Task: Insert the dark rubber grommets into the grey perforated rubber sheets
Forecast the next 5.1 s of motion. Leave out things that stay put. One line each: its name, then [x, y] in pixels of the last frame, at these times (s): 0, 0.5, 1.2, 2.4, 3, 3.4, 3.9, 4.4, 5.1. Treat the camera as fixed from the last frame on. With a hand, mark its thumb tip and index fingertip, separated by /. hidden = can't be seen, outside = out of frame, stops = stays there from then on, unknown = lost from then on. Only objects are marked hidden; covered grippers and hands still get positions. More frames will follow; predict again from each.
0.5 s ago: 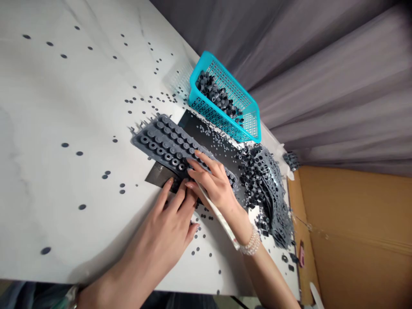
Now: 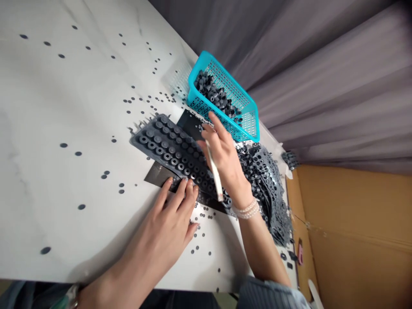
white slender hand tool: [214, 171] [214, 209] [207, 159] [196, 202] [205, 198] [198, 200] [194, 176] [194, 192] [198, 159]
left hand: [199, 214]/[197, 189] [198, 216]/[197, 192] [200, 216]/[198, 189] [171, 197]/[166, 168] [172, 197]/[167, 168] [172, 198]/[166, 171] [173, 196]/[169, 167] stops
right hand: [199, 143]/[191, 138] [184, 178]/[179, 172] [188, 133]/[182, 128] [172, 170]/[168, 162] [175, 166]/[171, 158] [168, 167]/[165, 160] [183, 143]/[175, 140] [160, 161]/[157, 155] [171, 132]/[166, 126]

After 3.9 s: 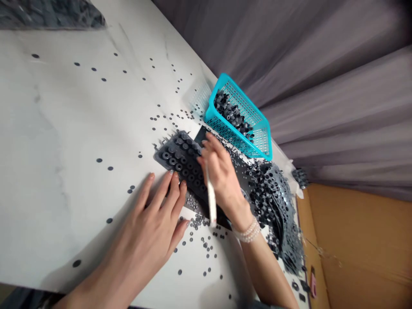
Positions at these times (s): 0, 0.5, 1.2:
white slender hand tool: [211, 194] [212, 212] [217, 179]
right hand: [202, 160]/[194, 157] [181, 177]/[177, 171] [192, 150]/[188, 143]

